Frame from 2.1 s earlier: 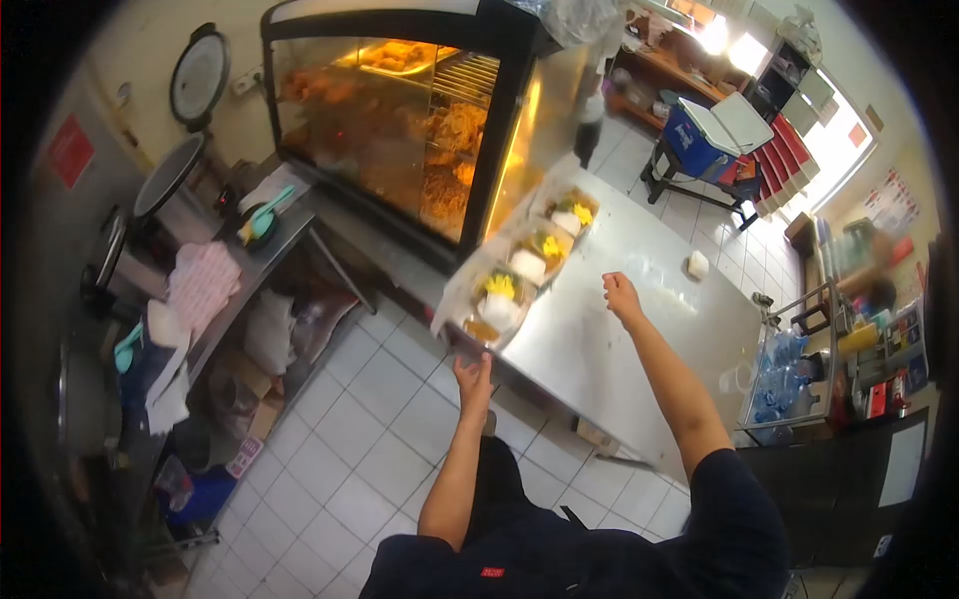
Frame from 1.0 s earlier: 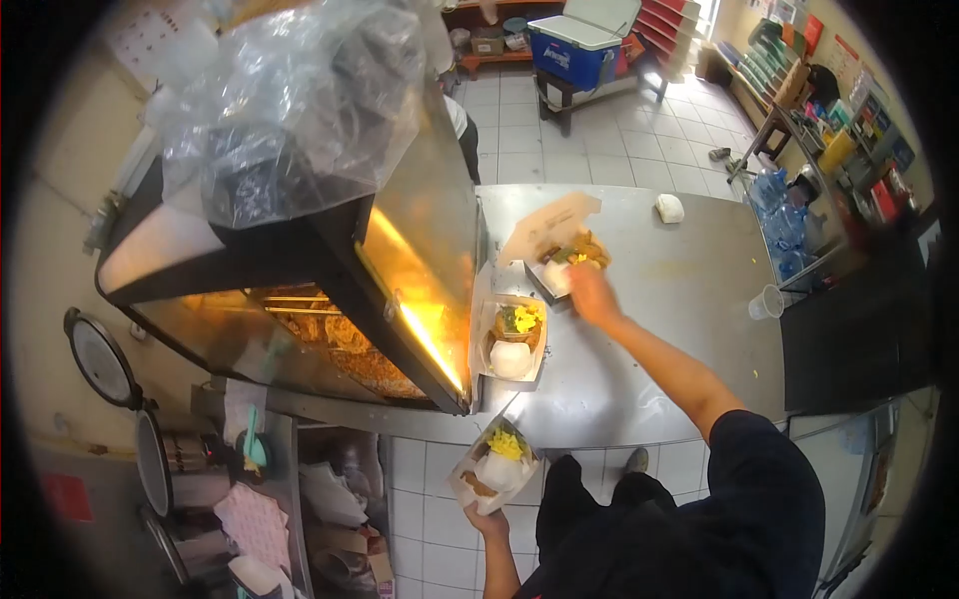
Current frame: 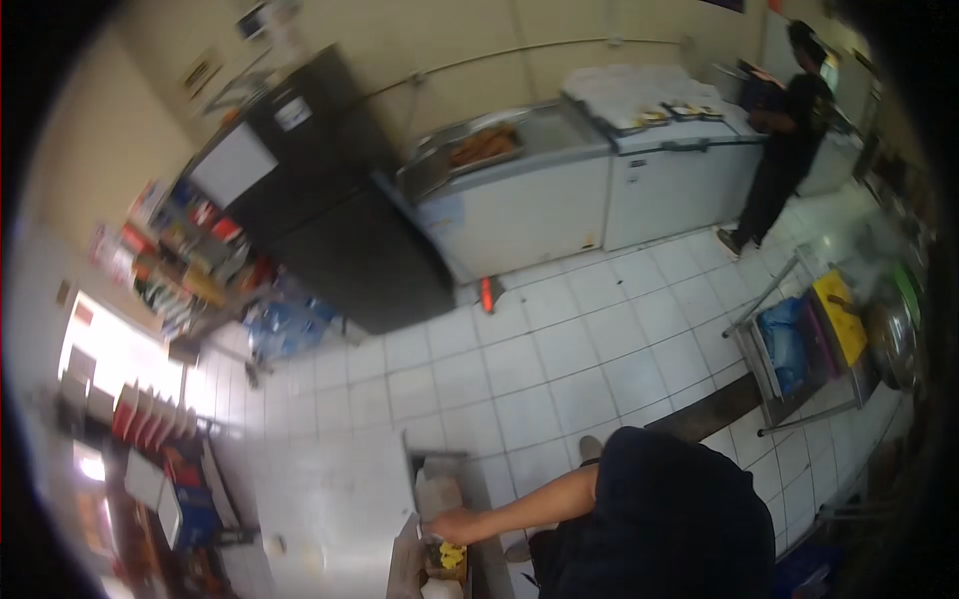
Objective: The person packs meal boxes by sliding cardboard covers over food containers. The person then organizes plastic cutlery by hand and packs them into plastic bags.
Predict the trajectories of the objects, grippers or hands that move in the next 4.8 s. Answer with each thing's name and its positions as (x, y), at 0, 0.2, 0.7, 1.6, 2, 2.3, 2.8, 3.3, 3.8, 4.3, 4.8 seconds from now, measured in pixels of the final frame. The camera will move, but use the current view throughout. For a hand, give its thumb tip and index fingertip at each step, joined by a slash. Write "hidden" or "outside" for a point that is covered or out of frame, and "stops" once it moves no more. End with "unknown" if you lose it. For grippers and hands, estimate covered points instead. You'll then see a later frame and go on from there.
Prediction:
orange-lidded meal box: (442, 590) (496, 468) (594, 217) (687, 127) (695, 106) (694, 108) (692, 112) (689, 125) (692, 118) stops
orange-lidded meal box: (439, 559) (526, 414) (646, 206) (727, 125) (750, 92) stops
left hand: (375, 547)/(349, 536) (476, 402)/(440, 397) (581, 239)/(562, 234) (673, 128)/(667, 131) (682, 104)/(670, 99) (680, 114)/(679, 109) stops
right hand: (441, 535)/(434, 532) (546, 384)/(532, 375) (666, 203)/(663, 202) (742, 126)/(742, 129) (735, 114)/(735, 116) (706, 110)/(705, 105) (706, 112)/(701, 103) (704, 129)/(703, 132) (698, 116)/(693, 114) stops

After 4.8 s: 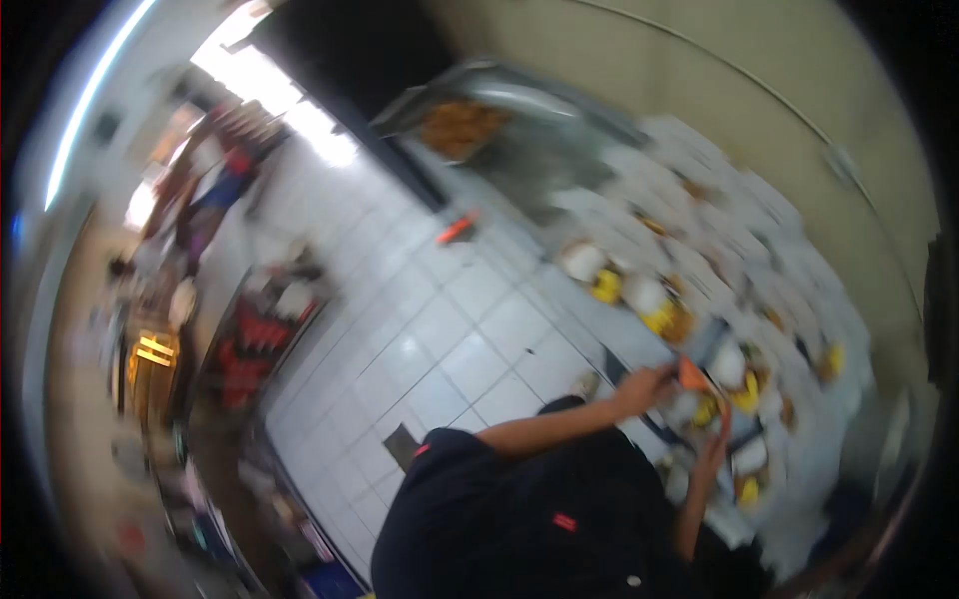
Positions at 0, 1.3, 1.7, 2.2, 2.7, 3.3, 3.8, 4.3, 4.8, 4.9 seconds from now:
orange-lidded meal box: (695, 404) (698, 409) (696, 416) (776, 502) (804, 501) stops
orange-lidded meal box: (739, 374) (739, 374) (739, 374) (739, 374) (715, 386) (692, 397) (692, 400) stops
left hand: (670, 388)/(675, 367) (659, 411)/(694, 399) (657, 426)/(689, 416) (688, 427)/(717, 404) (697, 352)/(711, 338) (677, 390)/(684, 367) (677, 408)/(686, 374) (674, 419)/(694, 381) (660, 421)/(699, 402) (658, 421)/(696, 402)
right hand: (713, 433)/(725, 415) (690, 441)/(698, 417) (690, 454)/(689, 432) (752, 523)/(770, 511) (768, 392)/(782, 377) (723, 424)/(734, 409) (711, 435)/(735, 413) (690, 440)/(712, 404) (698, 440)/(701, 417) (700, 442)/(704, 417)

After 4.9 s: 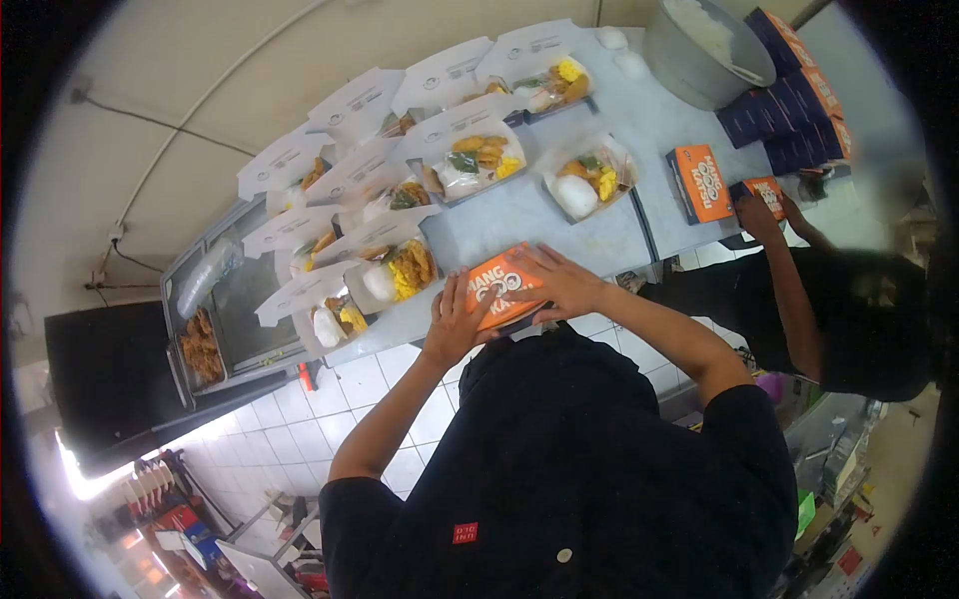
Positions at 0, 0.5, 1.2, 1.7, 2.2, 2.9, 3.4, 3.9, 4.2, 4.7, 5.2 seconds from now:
orange-lidded meal box: (503, 288) (633, 257) (663, 175) stops
orange-lidded meal box: (587, 180) (585, 181) (533, 262) (534, 262) (536, 265) (537, 269) (534, 266) (574, 208) (604, 176) stops
orange-lidded meal box: (396, 274) (396, 274) (396, 274) (396, 274) (396, 274) (396, 274) (396, 274) (406, 276) (453, 270) (461, 269) (461, 275)
left hand: (497, 335)/(495, 289) (563, 204)/(544, 192) (480, 262)/(470, 233) (494, 293)/(484, 269) (509, 284)/(483, 257) (527, 306)/(520, 256) (525, 306)/(527, 258) (495, 300)/(462, 260) (538, 322)/(524, 272) (398, 302)/(399, 283) (432, 302)/(425, 286)
right hand: (538, 305)/(506, 297) (662, 287)/(644, 270) (612, 247)/(604, 222) (589, 268)/(579, 241) (580, 262)/(578, 231) (567, 302)/(541, 279) (558, 290)/(536, 269) (586, 241)/(581, 214) (609, 212)/(597, 184) (519, 245)/(516, 239) (510, 260)/(500, 231)

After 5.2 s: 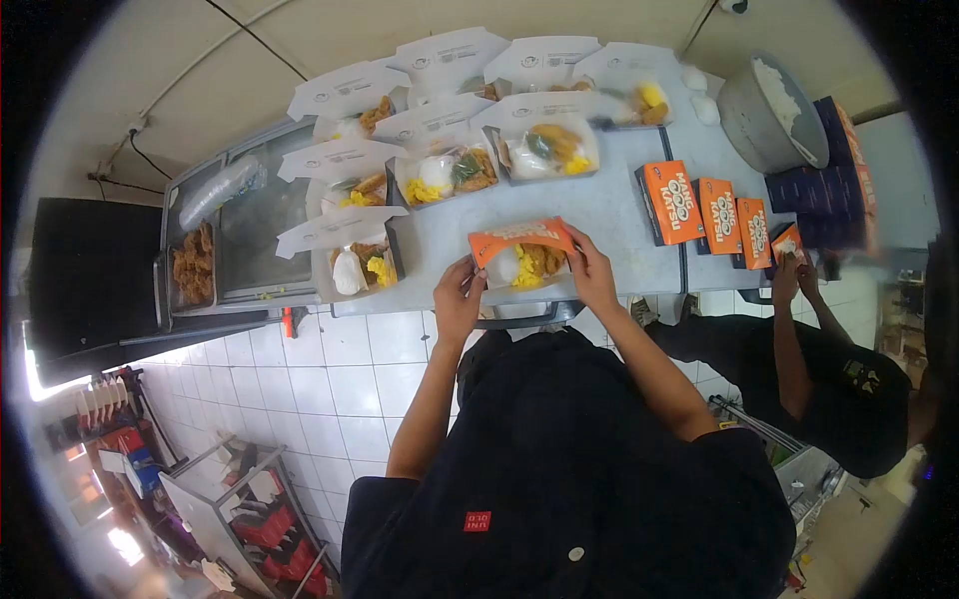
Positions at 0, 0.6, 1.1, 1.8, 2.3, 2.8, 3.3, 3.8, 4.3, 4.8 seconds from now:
orange-lidded meal box: (521, 255) (523, 256) (521, 257) (527, 246) (537, 252) (627, 223) (640, 221) stops
orange-lidded meal box: (360, 268) (360, 268) (360, 268) (360, 268) (360, 268) (375, 267) (382, 266) (363, 282) (350, 290) (361, 278)
left hand: (481, 273)/(476, 255) (505, 270)/(469, 258) (511, 268)/(474, 237) (515, 299)/(518, 262) (511, 306)/(496, 252) (336, 297)/(330, 286) (331, 288)/(332, 277) (327, 299)/(327, 290) (334, 320)/(309, 294) (361, 317)/(345, 268)
right hand: (569, 253)/(568, 222) (547, 281)/(559, 239) (550, 291)/(532, 242) (548, 281)/(526, 259) (556, 284)/(537, 266) (521, 230)/(536, 198) (401, 273)/(404, 247) (385, 269)/(383, 243) (385, 285)/(388, 253) (388, 301)/(362, 274)

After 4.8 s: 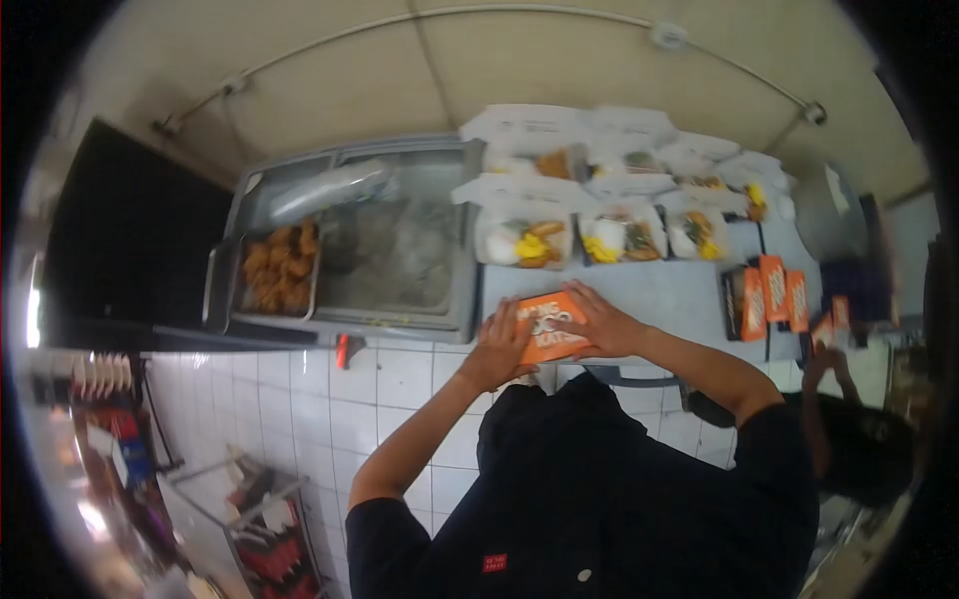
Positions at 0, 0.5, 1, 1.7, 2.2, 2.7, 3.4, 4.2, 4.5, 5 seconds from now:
orange-lidded meal box: (550, 326) (578, 323) (726, 308) (754, 303) stops
orange-lidded meal box: (524, 241) (524, 241) (522, 248) (580, 325) (572, 334) (582, 342) (583, 333) (682, 317) (707, 310) (714, 307)
orange-lidded meal box: (622, 238) (622, 238) (622, 238) (622, 238) (622, 238) (622, 238) (622, 238) (612, 241) (561, 292) (566, 298)
left hand: (539, 366)/(534, 313) (541, 384)/(552, 318) (477, 271)/(471, 262) (533, 311)/(519, 290) (536, 339)/(523, 319) (570, 352)/(534, 319) (566, 369)/(574, 321) (585, 258)/(572, 237) (529, 314)/(517, 292) (506, 312)/(507, 298)
right hand: (576, 354)/(554, 322) (590, 360)/(568, 340) (696, 339)/(715, 317) (626, 299)/(628, 282) (611, 329)/(611, 300) (610, 345)/(612, 311) (610, 359)/(590, 336) (671, 359)/(682, 330) (688, 340)/(706, 317) (625, 300)/(630, 279)

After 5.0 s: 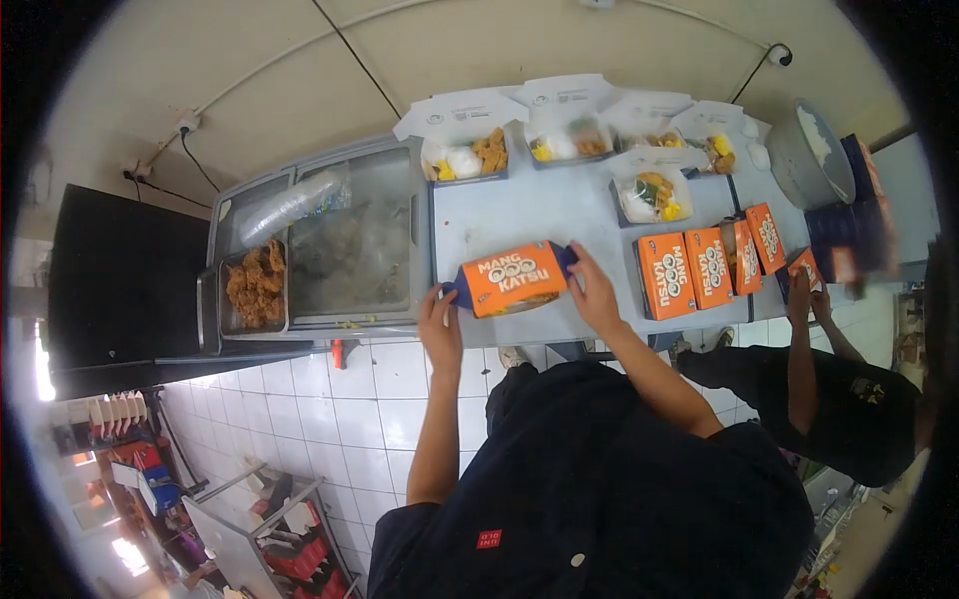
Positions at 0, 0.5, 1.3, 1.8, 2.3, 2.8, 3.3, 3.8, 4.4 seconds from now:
orange-lidded meal box: (512, 280) (517, 283) (525, 288) (531, 298) (630, 279) (670, 259) stops
orange-lidded meal box: (466, 156) (466, 156) (466, 156) (466, 156) (466, 156) (471, 170) (519, 283) (520, 296) (525, 299)
left hand: (451, 303)/(449, 289) (480, 294)/(467, 277) (513, 312)/(487, 277) (517, 340)/(523, 286) (512, 237)/(503, 193) (509, 230)/(491, 193) (457, 273)/(435, 246) (466, 321)/(449, 312) (491, 321)/(477, 303)
right hand: (572, 275)/(572, 254) (557, 280)/(558, 254) (549, 321)/(524, 282) (554, 328)/(534, 304) (611, 311)/(642, 283) (654, 283)/(688, 262) (575, 246)/(576, 220) (568, 277)/(564, 265) (564, 279)/(567, 270)

